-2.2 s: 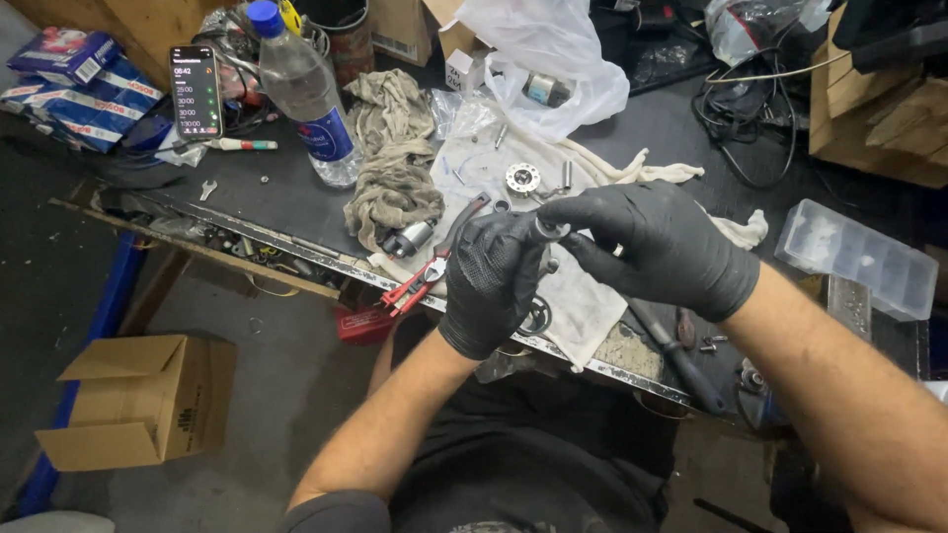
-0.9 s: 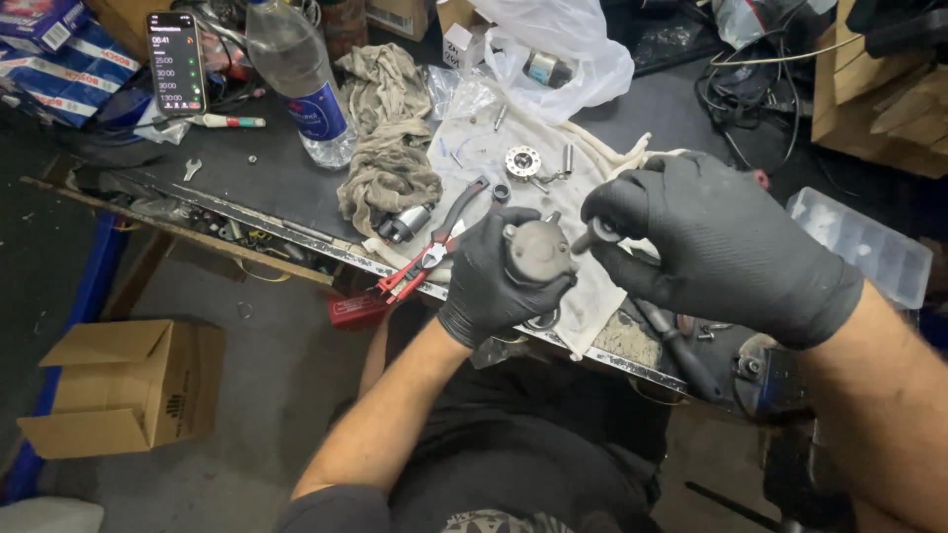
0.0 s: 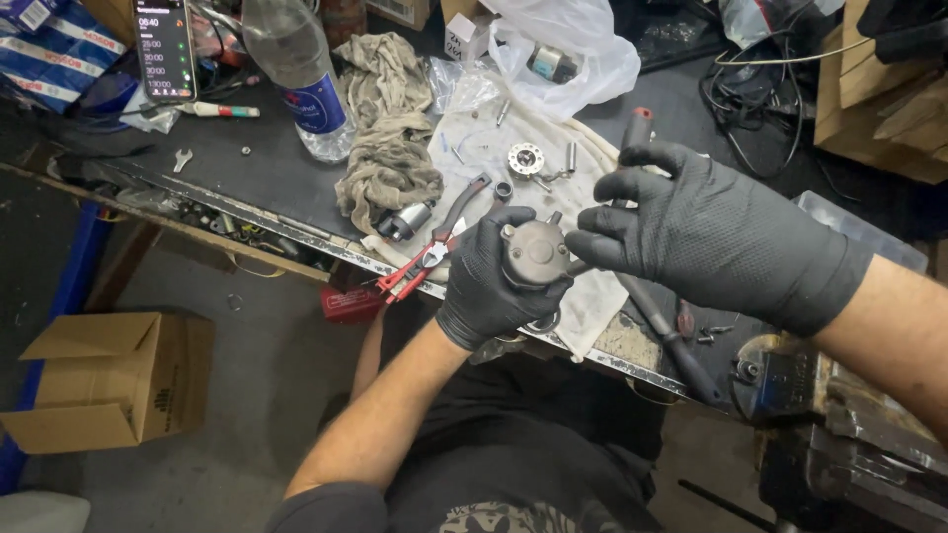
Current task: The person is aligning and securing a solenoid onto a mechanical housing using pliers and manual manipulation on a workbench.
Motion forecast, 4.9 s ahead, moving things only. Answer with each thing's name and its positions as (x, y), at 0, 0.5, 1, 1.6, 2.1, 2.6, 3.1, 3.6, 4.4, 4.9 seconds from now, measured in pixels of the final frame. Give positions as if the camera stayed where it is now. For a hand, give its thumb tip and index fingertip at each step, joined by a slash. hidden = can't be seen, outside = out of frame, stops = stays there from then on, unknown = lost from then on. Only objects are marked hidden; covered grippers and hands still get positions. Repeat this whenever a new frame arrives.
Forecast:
starter motor housing: (535, 255) (536, 265) (533, 252) (532, 248) (535, 254) (538, 265) (535, 267) (536, 263) (538, 250) (519, 205)
small ratchet wrench with red-tipped handle: (631, 170) (646, 244) (636, 228) (642, 233) (662, 258) (587, 178) (584, 183) (573, 193) (602, 182) (584, 210)
left hand: (575, 270)/(524, 216) (564, 294)/(522, 227) (570, 282)/(526, 213) (566, 276)/(514, 211) (573, 283)/(522, 218) (573, 287)/(534, 217) (568, 288)/(528, 223) (570, 289)/(521, 219) (575, 282)/(526, 207) (552, 242)/(503, 172)
right hand: (615, 265)/(576, 245) (620, 262)/(621, 265) (575, 289)/(638, 233) (565, 284)/(642, 240) (602, 276)/(660, 255) (535, 245)/(561, 199) (556, 211)/(558, 190) (511, 229)/(556, 191) (535, 191)/(571, 179) (568, 214)/(585, 203)

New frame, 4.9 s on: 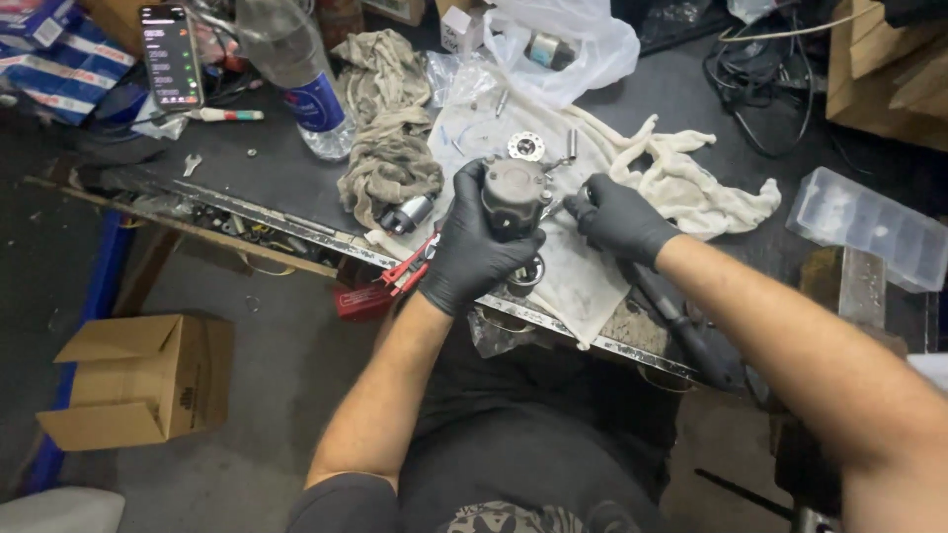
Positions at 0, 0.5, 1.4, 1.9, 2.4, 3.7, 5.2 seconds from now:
starter motor housing: (512, 197) (525, 198) (532, 219) (533, 231) (534, 232) (544, 234) (537, 256)
small ratchet wrench with red-tipped handle: (584, 200) hidden hidden hidden hidden hidden (624, 205)
cutting pliers with red and black handles: (459, 213) (459, 213) (459, 213) (459, 213) (459, 213) (459, 213) (445, 136)
left hand: (546, 232)/(496, 165) (539, 237)/(508, 147) (505, 234)/(503, 220) (515, 245)/(494, 245) (515, 286)/(514, 267) (532, 255)/(522, 214) (422, 159)/(421, 139)
right hand: (567, 205)/(585, 194) (547, 247)/(518, 156) (523, 235)/(519, 178) (523, 259)/(504, 179) (534, 261)/(511, 183) (534, 266)/(525, 191) (542, 263)/(588, 213)

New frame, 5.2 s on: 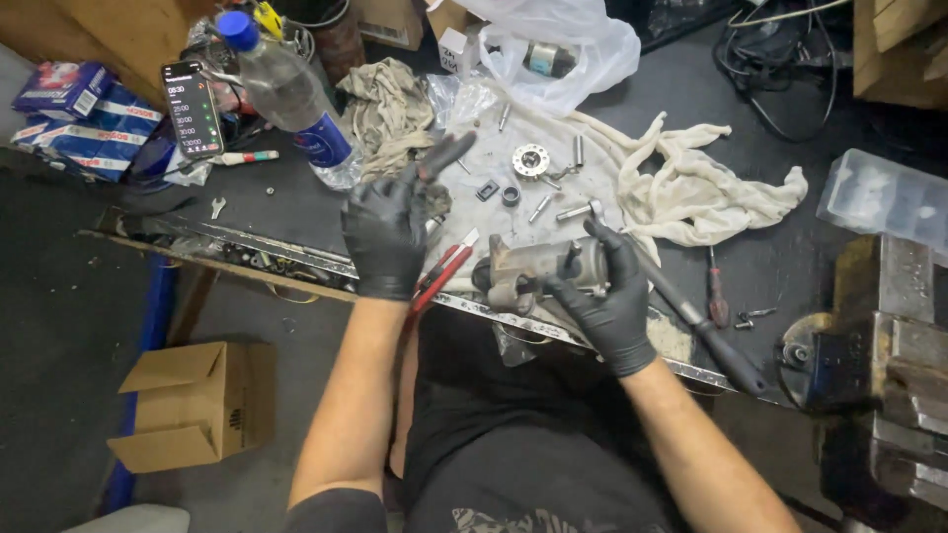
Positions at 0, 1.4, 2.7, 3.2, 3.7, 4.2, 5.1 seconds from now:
starter motor housing: (541, 271) (549, 260) (550, 254) (550, 271) stops
cutting pliers with red and black handles: (440, 160) (415, 168) (417, 176) stops
white plastic carrier bag: (560, 52) (560, 52) (576, 44) (556, 67) (557, 102) (554, 63) (515, 61)
white plastic pouch: hidden hidden outside outside (655, 10) outside outside
left hand: (418, 186)/(416, 167) (491, 180)/(479, 176) (523, 141)/(522, 137) (510, 24)/(509, 26) (518, 57)/(504, 24) outside (434, 228)/(421, 223)
right hand: (545, 279)/(589, 225) (572, 249)/(605, 204) (604, 240)/(607, 219) (592, 124)/(603, 88) (690, 22)/(706, 17) (584, 50)/(606, 31) (580, 98)/(606, 52)

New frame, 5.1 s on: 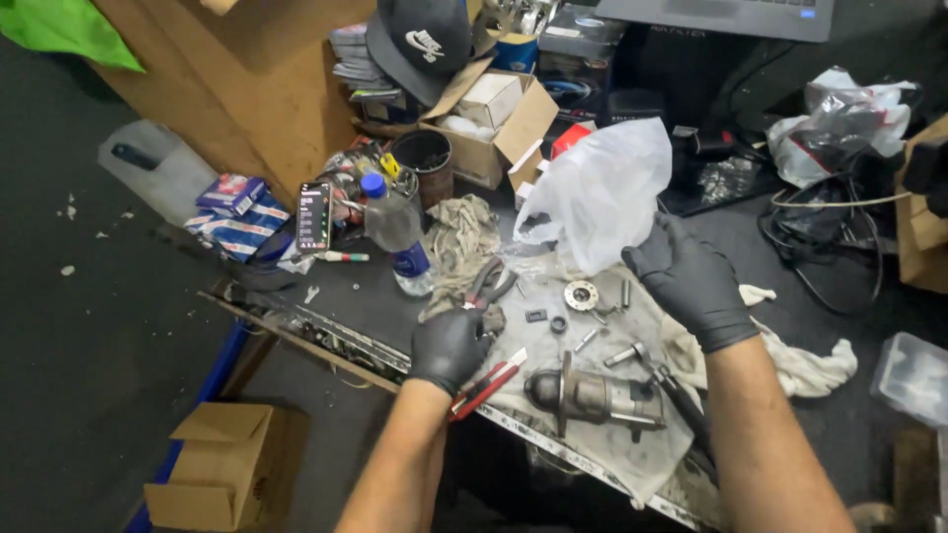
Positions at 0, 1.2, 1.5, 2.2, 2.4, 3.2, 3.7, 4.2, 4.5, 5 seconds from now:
silver solenoid with black cap: hidden (622, 413) (694, 373) (642, 329) (652, 326) (676, 322) (670, 321) (667, 328) (666, 321) (674, 295)
white plastic carrier bag: (578, 222) (596, 234) (585, 219) (589, 199) (593, 200) (621, 240) (612, 218) (612, 217) (628, 247) (621, 278)
white plastic pouch: (622, 160) (628, 162) (628, 162) (634, 163) (631, 162) (643, 135) stops
left hand: (491, 338)/(480, 332) (628, 451)/(628, 395) (587, 259)/(567, 244) (612, 224)/(608, 209) (623, 223)/(600, 215) (600, 257)/(591, 250) (613, 216)/(619, 207) (615, 215)/(614, 218) (619, 271)/(622, 261) (588, 250)/(599, 223)
right hand: (630, 253)/(654, 218) (590, 430)/(623, 395) (654, 375)/(681, 346) (615, 335)/(629, 320) (620, 330)/(633, 318) (640, 318)/(656, 310) (637, 318)/(653, 309) (622, 325)/(644, 299) (622, 317)/(645, 295) (641, 285)/(653, 288)

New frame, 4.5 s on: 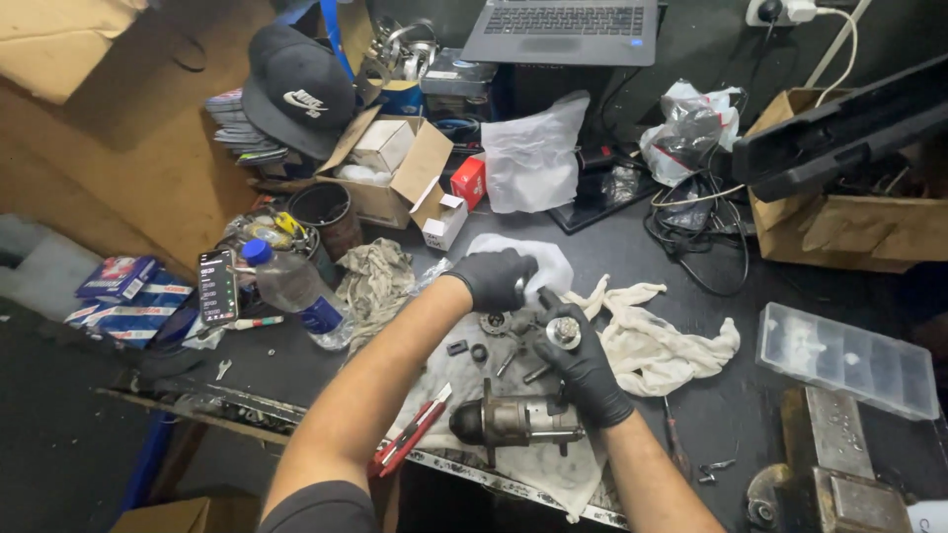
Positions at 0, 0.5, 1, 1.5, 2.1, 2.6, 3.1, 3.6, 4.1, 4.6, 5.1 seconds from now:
silver solenoid with black cap: (563, 335) (575, 306) (583, 249) (571, 339) (554, 386) (561, 379) (548, 383) (553, 398) (517, 508) (518, 476) (541, 452)
solenoid with blue label: hidden (474, 257) (391, 200) (505, 366) (517, 403) (525, 399) (458, 353) (443, 352) (437, 358) stops
white plastic carrier bag: (530, 266) (532, 296) stops
left hand: (522, 292)/(525, 281) (484, 278)/(490, 251) (393, 196)/(386, 192) (513, 387)/(509, 347) (533, 430)/(508, 374) (548, 418)/(522, 367) (480, 361)/(459, 325) (450, 361)/(431, 346) outside/(498, 463) (508, 491)/(503, 443) (525, 465)/(527, 430)
right hand: (523, 338)/(542, 312) (544, 302)/(555, 303) (550, 256)/(575, 241) (581, 340)/(562, 294) (538, 384)/(559, 351) (546, 371)/(571, 354) (568, 391)/(544, 337) (576, 405)/(531, 354) (514, 506)/(485, 415) (512, 507)/(520, 445) (527, 480)/(535, 409)

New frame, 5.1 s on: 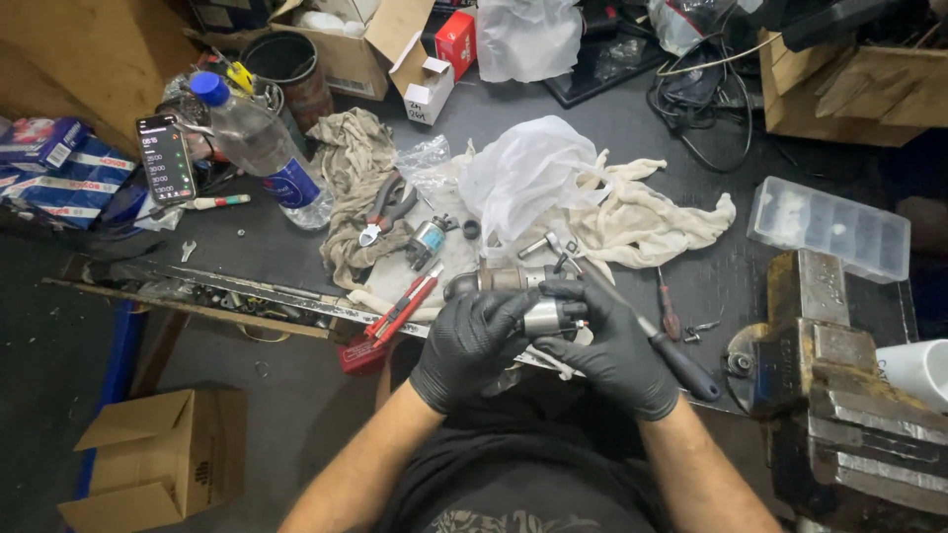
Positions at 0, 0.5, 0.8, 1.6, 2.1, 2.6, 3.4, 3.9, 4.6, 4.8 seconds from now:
starter motor housing: (507, 281) (508, 286) (509, 287) (480, 298) (476, 293) (477, 293) (482, 286) (497, 293) (503, 294) (506, 295)
silver solenoid with black cap: (548, 317) (578, 288) (574, 287) (533, 294) (521, 292) (513, 297) (525, 288) (540, 294) stops
left hand: (529, 333)/(535, 296) (519, 317)/(510, 261) (536, 324)/(512, 255) (503, 321)/(495, 268) (500, 315)/(494, 265) (502, 322)/(497, 268) (511, 309)/(498, 258) (519, 316)/(516, 263) (522, 318)/(523, 263) (525, 320)/(524, 264)
right hand: (534, 342)/(542, 276) (559, 310)/(572, 255) (557, 307)/(572, 256) (519, 314)/(541, 268) (506, 317)/(534, 274) (499, 319)/(525, 280) (512, 312)/(519, 267) (527, 318)/(532, 270) (520, 323)/(528, 270) (522, 325)/(532, 273)

